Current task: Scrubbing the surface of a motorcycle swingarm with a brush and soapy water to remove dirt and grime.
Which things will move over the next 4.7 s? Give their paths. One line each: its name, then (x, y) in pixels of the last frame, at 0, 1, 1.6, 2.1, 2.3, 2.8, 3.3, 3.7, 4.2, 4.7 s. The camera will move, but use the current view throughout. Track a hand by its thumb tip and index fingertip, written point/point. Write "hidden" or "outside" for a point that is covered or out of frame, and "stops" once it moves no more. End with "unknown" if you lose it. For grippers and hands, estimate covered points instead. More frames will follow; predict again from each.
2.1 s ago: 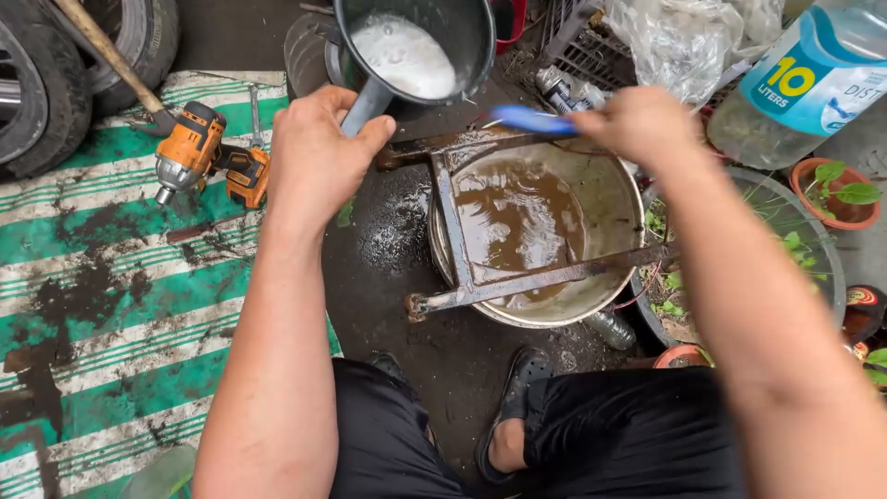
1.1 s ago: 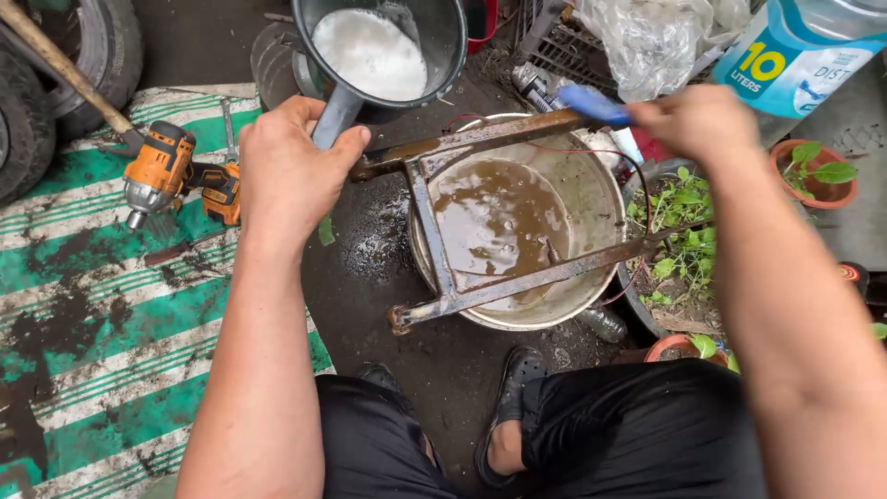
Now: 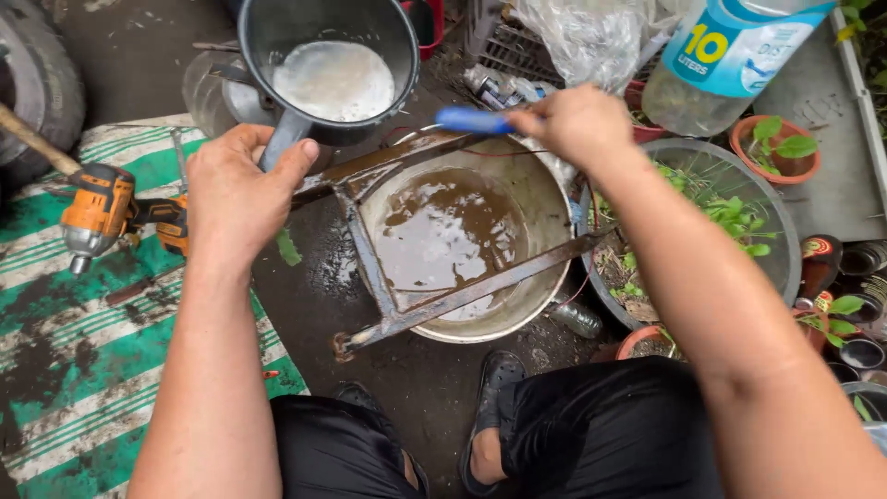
dark gray plastic water dipper: (328, 67) (268, 99) (197, 95) (230, 87) (263, 93) (290, 89) (299, 87) (309, 91) (314, 89) (309, 82)
blue-handled scrub brush: (491, 122) (367, 111) (505, 114) (523, 105) (553, 114) (497, 134) (468, 140) (401, 177) (422, 158) (398, 171)
left hand: (308, 145)/(292, 152) (261, 181)/(249, 185) (202, 166)/(194, 176) (236, 170)/(221, 174) (275, 170)/(264, 178) (327, 172)/(295, 153) (328, 173)/(301, 149) (329, 174)/(303, 146) (328, 170)/(312, 149) (331, 168)/(312, 150)
right hand: (505, 119)/(539, 134) (397, 97)/(450, 123) (514, 108)/(546, 116) (538, 105)/(572, 113) (602, 128)/(599, 114) (526, 144)/(541, 137) (494, 150)/(509, 146) (426, 184)/(462, 191) (452, 162)/(489, 161) (421, 174)/(448, 171)

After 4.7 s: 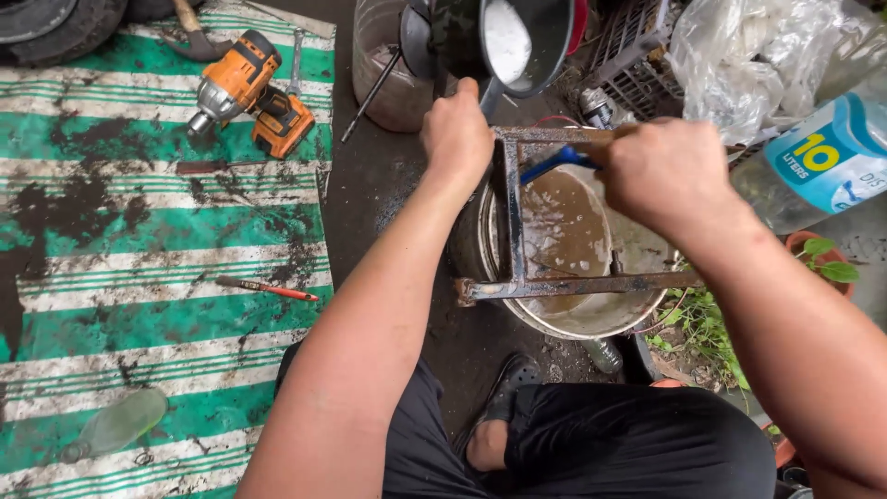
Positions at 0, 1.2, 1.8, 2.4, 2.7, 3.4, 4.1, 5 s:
dark gray plastic water dipper: (506, 42) (467, 27) (456, 15) (466, 26) (492, 25) (462, 16) (476, 32) (447, 59)
blue-handled scrub brush: (563, 157) (529, 142) (607, 139) (521, 138) (525, 143) (537, 135) (489, 158) (507, 149)
left hand: (481, 129)/(472, 105) (456, 110)/(447, 101) (423, 108)/(394, 90) (443, 108)/(420, 94) (459, 117)/(428, 100) (437, 54)/(411, 85) (488, 95)/(465, 98) (483, 97)/(466, 92)
right hand: (589, 168)/(608, 174) (549, 143)/(589, 167) (626, 140)/(650, 172) (544, 142)/(573, 164) (543, 144)/(587, 179) (554, 132)/(605, 162) (513, 181)/(518, 189) (529, 103)/(531, 98)

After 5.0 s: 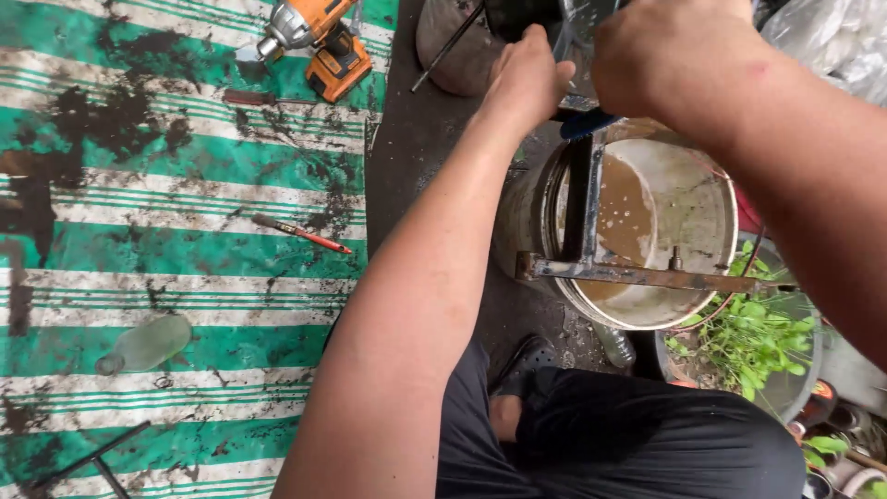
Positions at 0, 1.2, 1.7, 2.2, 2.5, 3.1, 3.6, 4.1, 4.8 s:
dark gray plastic water dipper: (534, 17) (565, 9) (560, 32) (574, 30) (585, 24) (746, 75) (674, 27) outside outside
blue-handled scrub brush: (589, 121) (523, 228) (554, 240) (680, 268) (643, 258) (746, 138) (751, 112) (645, 113) (708, 123)
left hand: (564, 64)/(545, 56) (530, 111)/(521, 63) (531, 109)/(520, 66) (568, 96)/(538, 58) (554, 93)/(528, 64) (637, 161)/(624, 118) (589, 112)/(579, 63) (548, 32)/(518, 50) (513, 23)/(484, 35)
right hand: (629, 73)/(624, 70) (541, 188)/(540, 188) (564, 187)/(596, 173) (729, 294)/(718, 276) (682, 284)/(673, 267) (792, 158)/(775, 143) (804, 126)/(792, 136) (672, 135)/(665, 153) (736, 136)/(742, 138)

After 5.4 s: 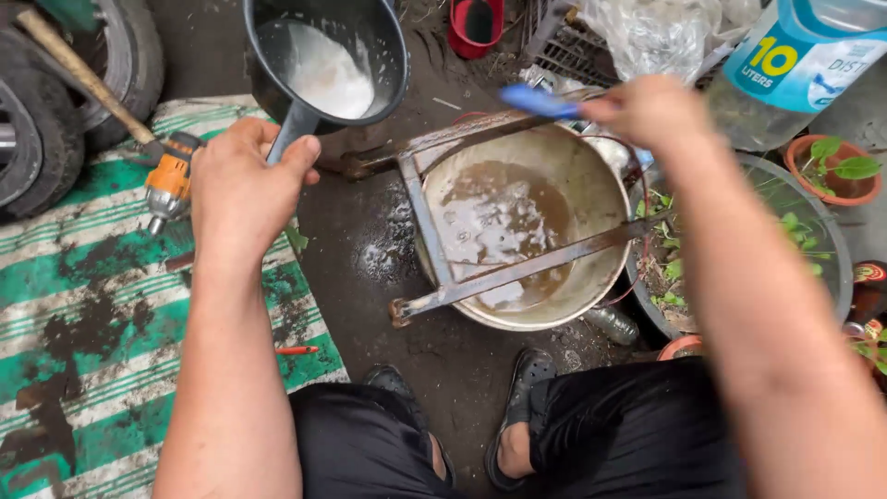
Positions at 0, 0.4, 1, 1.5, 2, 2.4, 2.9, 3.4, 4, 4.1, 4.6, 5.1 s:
dark gray plastic water dipper: (326, 61) (450, 38) (629, 47) (568, 37) (508, 37) (509, 40) (516, 37) (509, 42) (520, 30) (514, 41) stops
blue-handled scrub brush: (552, 104) (670, 91) (653, 99) (658, 89) (617, 107) (612, 100) (642, 95) (648, 99) (746, 45) (755, 87) (677, 95) (697, 85)
left hand: (307, 141)/(298, 158) (412, 120)/(400, 138) (598, 88)/(572, 77) (534, 95)/(497, 88) (495, 120)/(473, 114) (498, 117)/(476, 103) (504, 116)/(483, 100) (499, 116)/(475, 101) (503, 114)/(480, 99) (501, 120)/(479, 107) stops
right hand: (577, 107)/(602, 120) (689, 94)/(716, 116) (704, 102)/(684, 101) (707, 92)/(696, 75) (650, 82)/(675, 124) (668, 80)/(674, 110) (700, 76)/(716, 93) (701, 87)/(707, 105) (772, 66)/(807, 56) (781, 105)/(795, 93) (708, 104)/(731, 93) (738, 85)/(770, 81)

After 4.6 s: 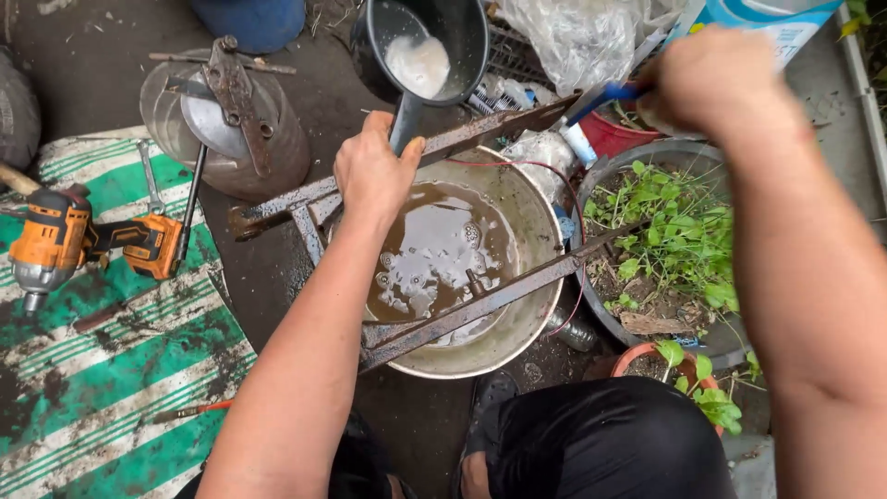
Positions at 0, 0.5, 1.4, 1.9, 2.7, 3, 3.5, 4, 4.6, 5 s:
dark gray plastic water dipper: (421, 50) (421, 48) (420, 53) (421, 51) (426, 56) (427, 54) (431, 58) stops
blue-handled scrub brush: (604, 96) (624, 82) (612, 98) (574, 121) (560, 125) (553, 127) (528, 131) (525, 124) (528, 135) (540, 131)
left hand: (416, 141)/(393, 134) (416, 140)/(396, 132) (416, 142)/(394, 135) (417, 140)/(394, 131) (423, 135)/(398, 123) (426, 136)/(400, 122) (428, 137)/(403, 119) stops
right hand: (635, 105)/(659, 90) (665, 82)/(699, 73) (651, 104)/(682, 107) (622, 117)/(636, 129) (606, 116)/(618, 142) (559, 118)/(612, 126) (566, 112)/(590, 135) (567, 110)/(592, 109) (539, 128)/(595, 145) (562, 138)/(573, 125)

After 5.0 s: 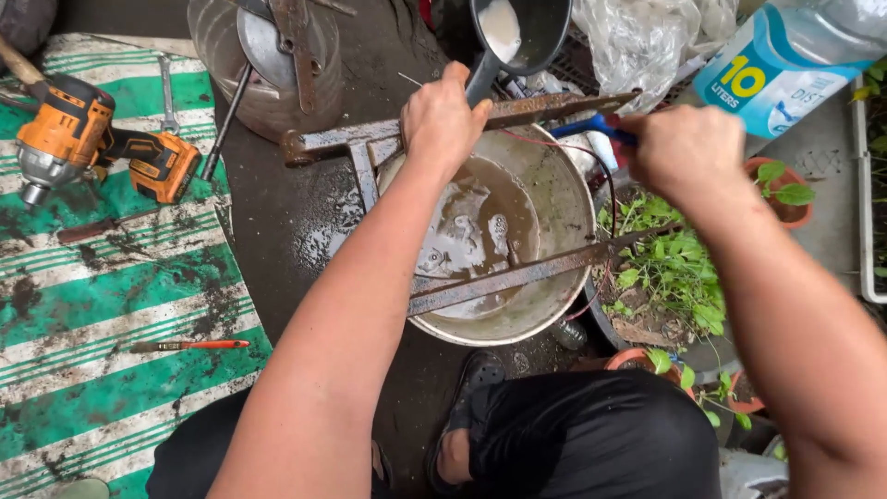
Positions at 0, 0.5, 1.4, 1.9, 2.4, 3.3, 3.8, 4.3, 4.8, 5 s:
blue-handled scrub brush: (593, 125) (627, 107) (657, 103) (626, 123) (702, 121) (633, 113) (613, 119) (592, 118) (602, 123) (640, 137)
right hand: (615, 135)/(624, 126) (653, 120)/(693, 115) (690, 121)/(698, 99) (665, 130)/(687, 144) (741, 151)/(751, 148) (694, 107)/(707, 123) (656, 119)/(674, 143) (636, 118)/(653, 146) (640, 132)/(628, 117) (685, 170)/(688, 154)

